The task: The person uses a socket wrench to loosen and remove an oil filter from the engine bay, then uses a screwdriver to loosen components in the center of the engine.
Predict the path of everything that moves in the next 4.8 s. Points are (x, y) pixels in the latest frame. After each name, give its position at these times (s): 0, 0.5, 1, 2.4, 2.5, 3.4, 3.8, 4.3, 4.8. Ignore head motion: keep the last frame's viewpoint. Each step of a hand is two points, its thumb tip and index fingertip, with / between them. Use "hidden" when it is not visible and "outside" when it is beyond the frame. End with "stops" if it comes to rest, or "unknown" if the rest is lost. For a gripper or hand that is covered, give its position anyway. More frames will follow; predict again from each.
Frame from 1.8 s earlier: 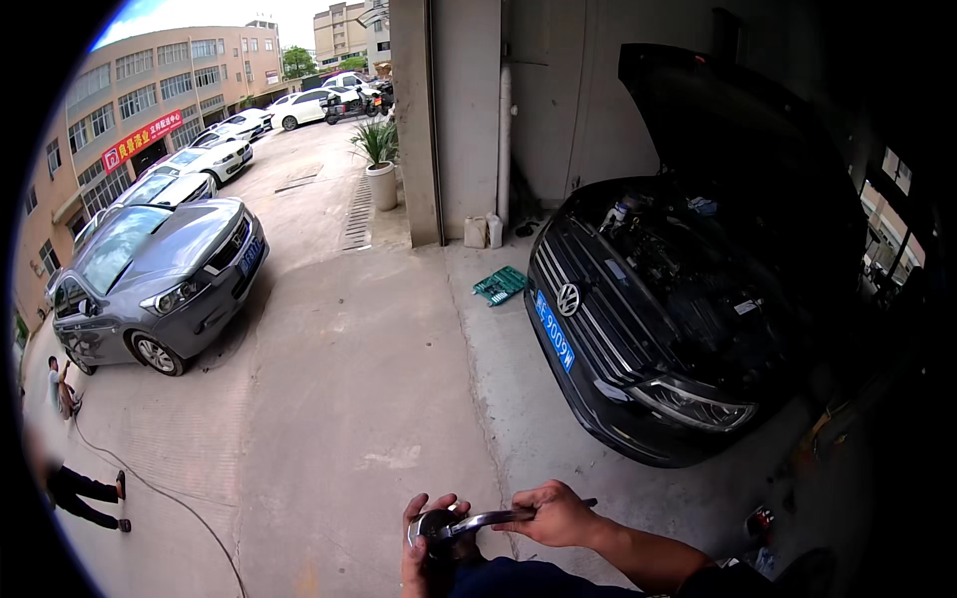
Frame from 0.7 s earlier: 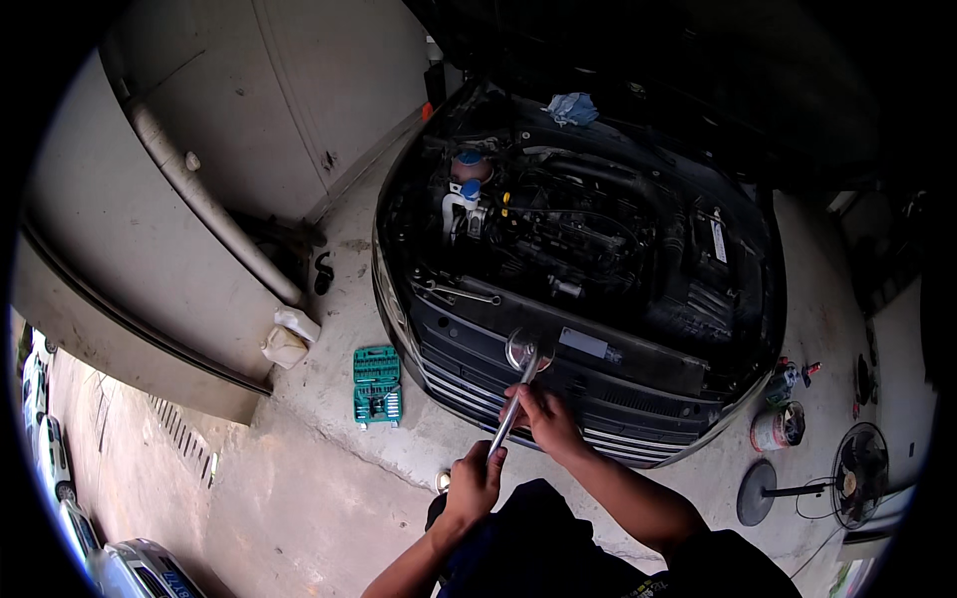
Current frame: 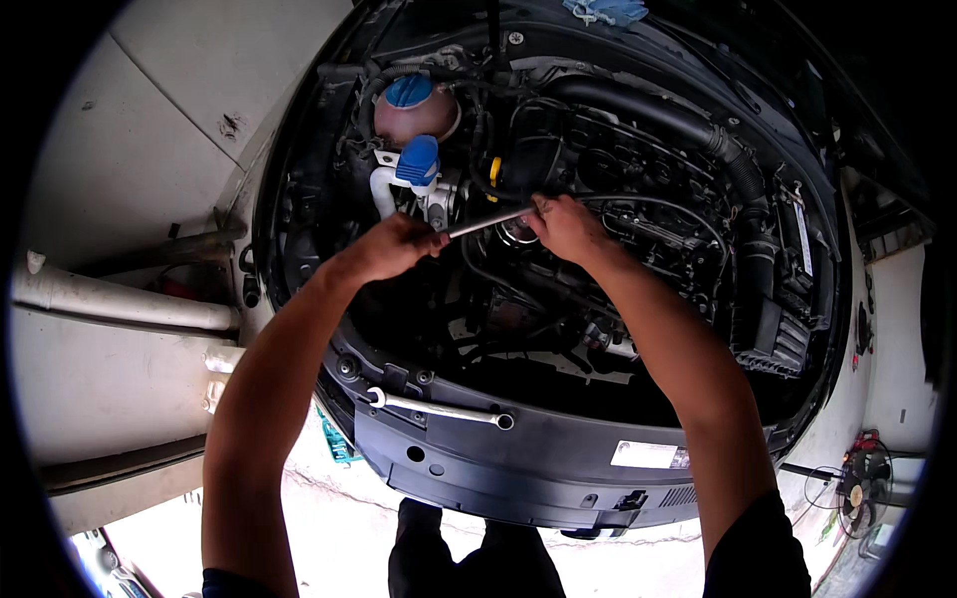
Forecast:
L-shaped steel wrench with filter cup socket: (490, 221) (480, 210) (478, 218) (470, 253) (473, 254) (492, 259) (498, 256) (509, 269) (517, 260)
left hand: (449, 236)/(436, 254) (427, 227)/(417, 227) (440, 229)/(424, 250) (434, 275)/(413, 293) (435, 279)/(414, 297) (466, 293)/(451, 310) (476, 296)/(463, 323) (496, 327)/(486, 348) (498, 306)/(495, 292)
right hand: (528, 213)/(534, 202) (522, 207)/(530, 201) (505, 220)/(512, 200) (475, 234)/(517, 225) (472, 233)/(518, 224) (489, 230)/(529, 227) (489, 225)/(520, 220) (493, 239)/(513, 225) (509, 328)/(491, 328)

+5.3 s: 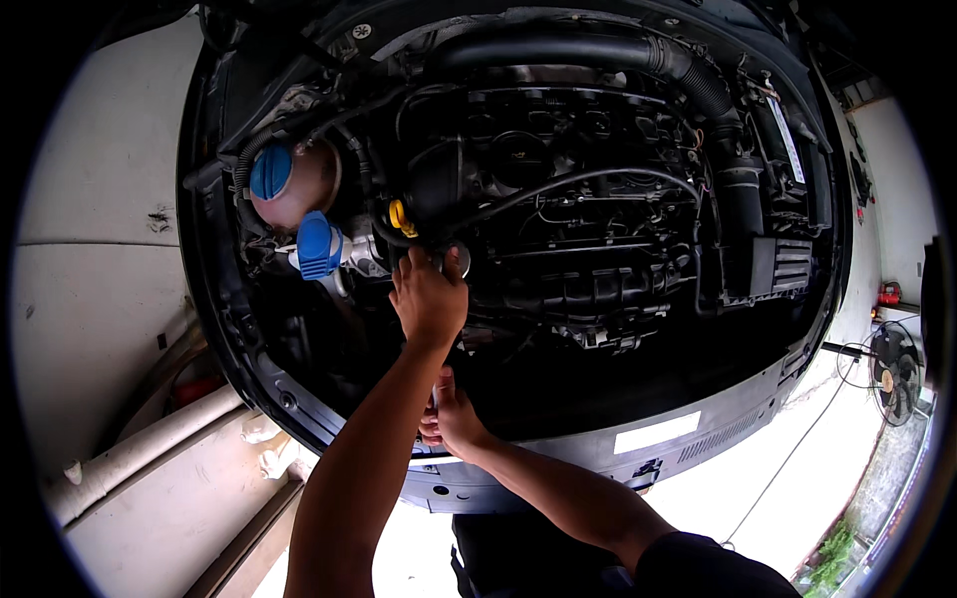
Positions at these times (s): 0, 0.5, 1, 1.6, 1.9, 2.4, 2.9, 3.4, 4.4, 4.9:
L-shaped steel wrench with filter cup socket: (456, 269) (454, 271) (474, 351) (456, 320) (447, 318) (445, 313) (423, 309) (451, 268) (446, 265) (435, 267)
left hand: (454, 251)/(426, 256) (445, 259)/(420, 262) (452, 252)/(428, 259) (460, 254)/(458, 256) (446, 252)/(443, 258) (449, 241)/(450, 247) (452, 225)/(448, 238) (457, 263)/(438, 240) (450, 261)/(435, 249) (448, 256)/(427, 246)
right hand: (444, 364)/(431, 405) (445, 375)/(441, 414) (481, 365)/(489, 406) (468, 352)/(472, 398) (463, 351)/(464, 396) (462, 358)/(461, 401) (421, 352)/(405, 395) (301, 315)/(295, 298) (298, 305)/(282, 314) (308, 345)/(296, 341)

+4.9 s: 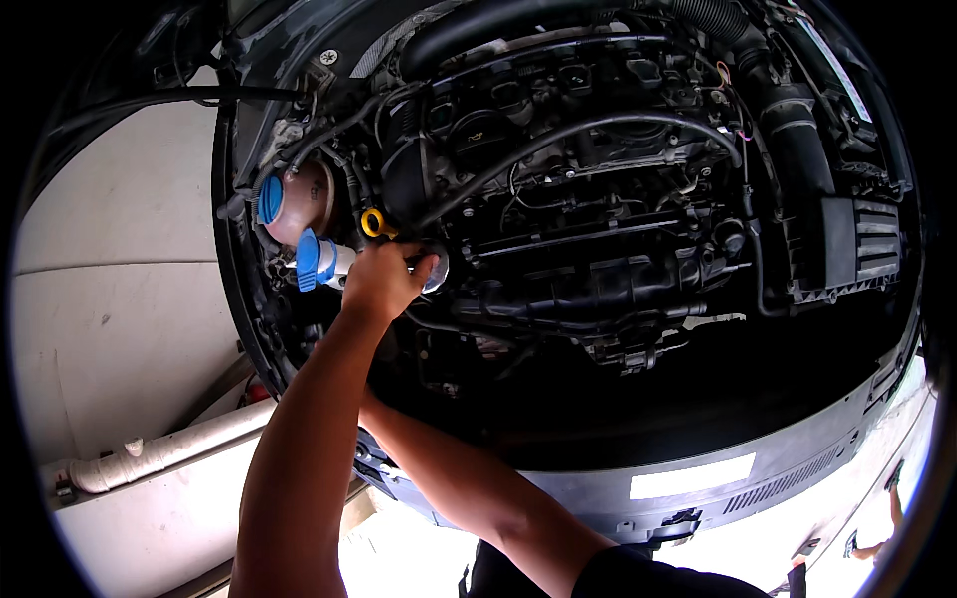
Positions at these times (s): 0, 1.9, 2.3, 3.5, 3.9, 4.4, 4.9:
L-shaped steel wrench with filter cup socket: (432, 272) (491, 298) (491, 284) (470, 217) (471, 217) (453, 277) (448, 299)
left hand: (433, 260)/(417, 251) (464, 223)/(476, 218) (440, 229)/(464, 228) (429, 243)/(418, 236) (430, 244)/(418, 235) (419, 240)/(423, 226) (432, 248)/(438, 240)
right hand: (313, 352)/(307, 349) (492, 367)/(516, 379) (522, 353)/(545, 353) (541, 217)/(566, 184) (539, 219)/(560, 187) (506, 354)/(527, 351) (477, 391)/(483, 379)

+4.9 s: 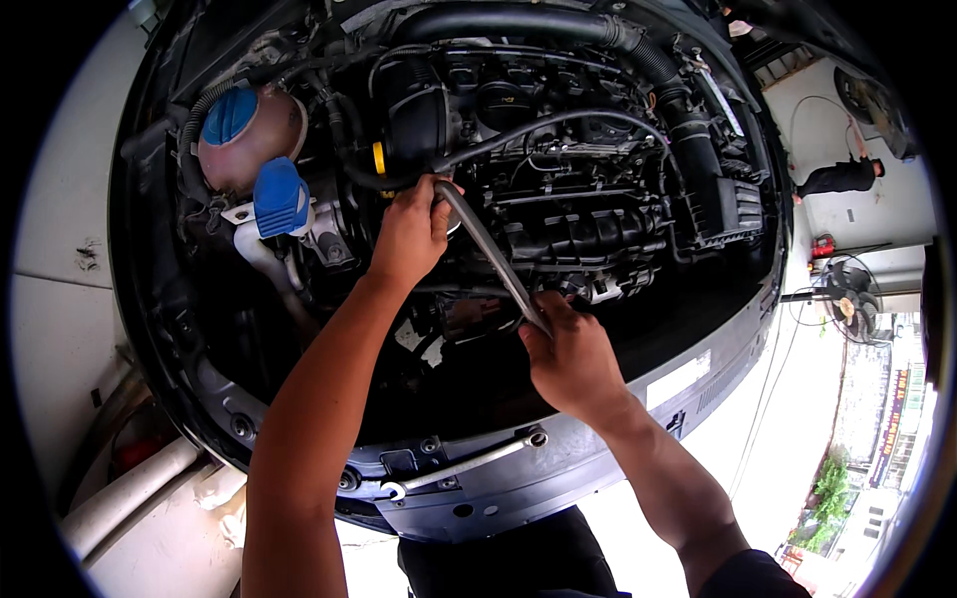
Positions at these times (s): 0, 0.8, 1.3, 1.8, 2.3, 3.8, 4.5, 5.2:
L-shaped steel wrench with filter cup socket: (481, 242) (507, 191) (494, 177) (494, 174) (511, 188) (507, 184) (379, 540) (335, 515)
left hand: (449, 197)/(454, 190) (463, 201)/(447, 191) (454, 200)/(434, 190) (458, 198)/(436, 187) (445, 196)/(435, 184) (463, 220)/(419, 180) (420, 572)/(380, 544) (358, 509)/(364, 511)
right hand: (534, 329)/(537, 317) (578, 211)/(592, 199) (561, 170)/(566, 151) (566, 167)/(566, 146) (575, 222)/(594, 220) (586, 192)/(572, 163) (485, 568)/(490, 559) (437, 549)/(438, 548)

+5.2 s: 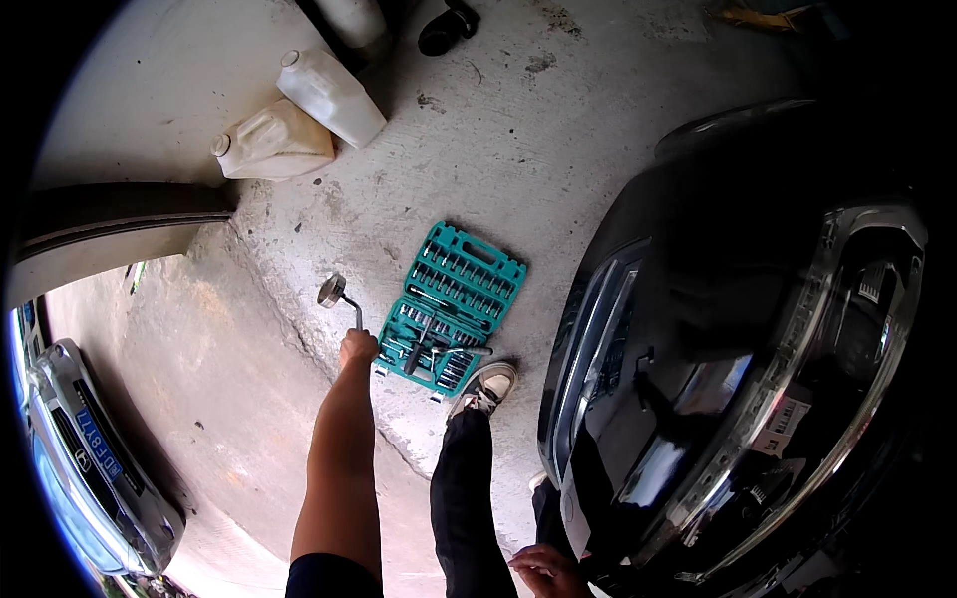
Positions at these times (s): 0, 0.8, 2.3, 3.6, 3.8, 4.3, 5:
L-shaped steel wrench with filter cup socket: (353, 305) (376, 307) (376, 307) hidden hidden hidden hidden
black cylindrical oil filter: (887, 467) (887, 467) (867, 439) stops
left hand: (372, 331)/(367, 336) (816, 516)/(839, 490) (829, 467)/(829, 461) stops
right hand: (524, 567)/(519, 563) (810, 582)/(824, 564) (844, 441)/(858, 418) stops

